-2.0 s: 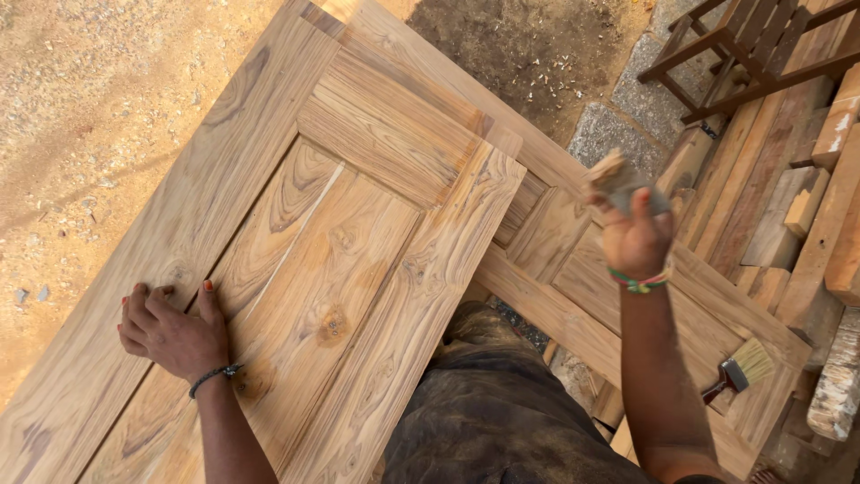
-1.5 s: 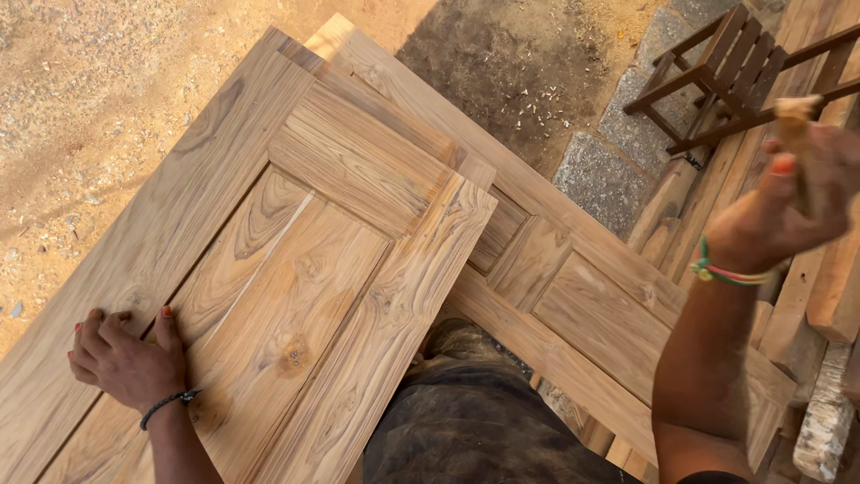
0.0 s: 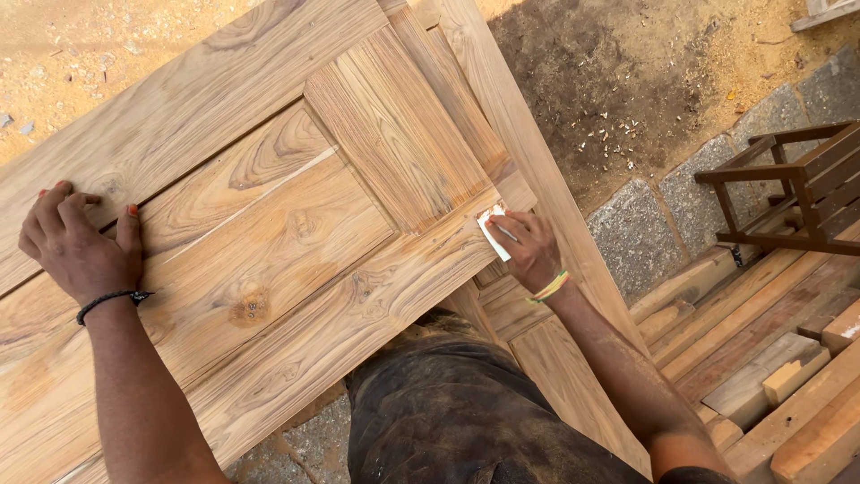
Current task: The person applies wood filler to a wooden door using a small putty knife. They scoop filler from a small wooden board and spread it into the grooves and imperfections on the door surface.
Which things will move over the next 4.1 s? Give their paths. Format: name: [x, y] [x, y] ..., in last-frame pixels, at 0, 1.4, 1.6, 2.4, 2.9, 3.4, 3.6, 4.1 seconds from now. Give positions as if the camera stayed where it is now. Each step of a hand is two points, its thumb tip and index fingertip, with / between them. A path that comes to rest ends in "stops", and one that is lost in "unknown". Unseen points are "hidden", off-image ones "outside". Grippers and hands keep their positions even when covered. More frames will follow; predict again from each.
small flat putty knife: [494, 233] [528, 206] [489, 194] [511, 219] [522, 214] [511, 219] [507, 222] [480, 217]
left hand: [125, 228]/[101, 227] [138, 217]/[115, 213] [130, 220]/[108, 216] [127, 224]/[108, 224] [134, 218]/[115, 218] [142, 200]/[121, 197] stops
right hand: [508, 240]/[487, 225] [536, 207]/[517, 198] [492, 203]/[485, 187] [517, 222]/[500, 208] [527, 212]/[509, 205] [522, 226]/[508, 216] [517, 228]/[501, 215] [491, 222]/[475, 206]

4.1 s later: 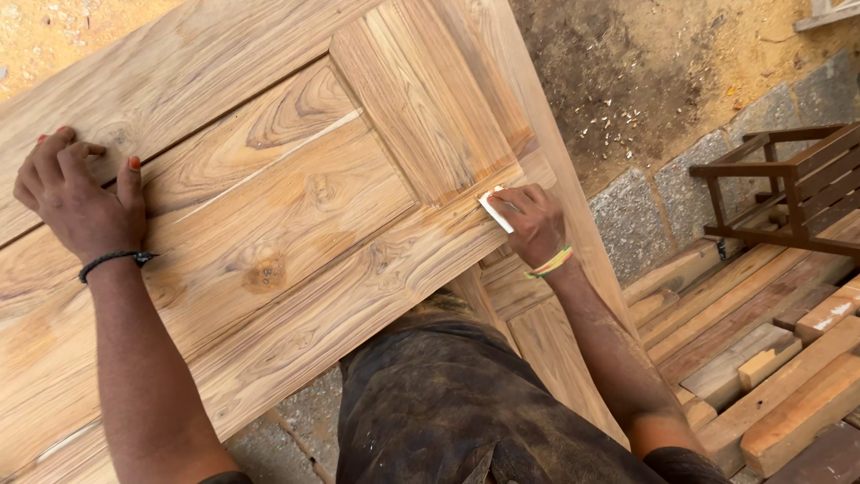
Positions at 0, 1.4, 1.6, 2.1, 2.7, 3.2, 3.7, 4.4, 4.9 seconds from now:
small flat putty knife: [496, 210] [461, 224] [427, 251] [477, 189] [435, 276] [438, 281] [576, 154] [583, 209] [595, 192]
left hand: [128, 183]/[104, 181] [107, 214]/[71, 210] [104, 216]/[68, 212] [104, 214]/[61, 212] [100, 201]/[57, 203] [139, 183]/[74, 188] [183, 167]/[102, 153] [207, 152]/[130, 137] [189, 169]/[136, 141]
right hand: [507, 216]/[491, 199] [464, 237]/[459, 217] [433, 262]/[427, 243] [477, 203]/[478, 193] [441, 283]/[428, 267] [456, 282]/[447, 280] [568, 164]/[554, 150] [586, 216]/[570, 208] [598, 196]/[587, 178]

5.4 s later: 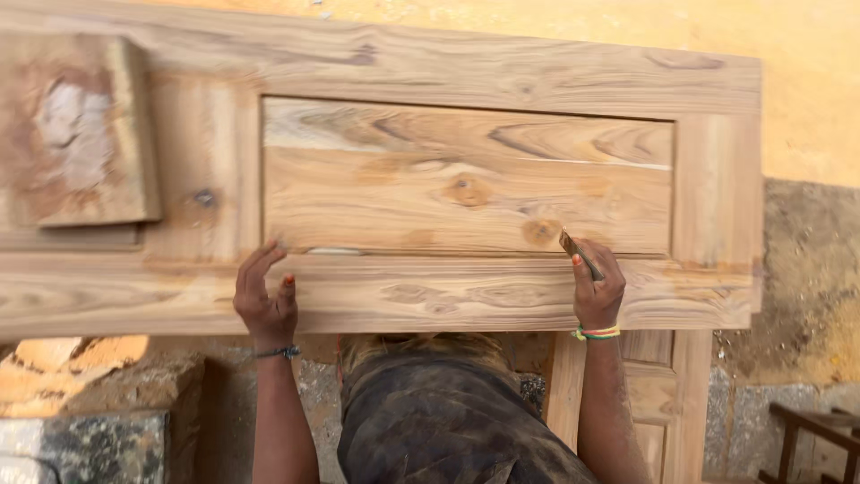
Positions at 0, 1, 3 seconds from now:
small flat putty knife: [578, 254] [126, 124] [614, 339]
left hand: [297, 270]/[283, 251] [150, 207]/[95, 185] unknown
right hand: [574, 253]/[574, 239] [142, 130]/[115, 117] [621, 354]/[620, 329]

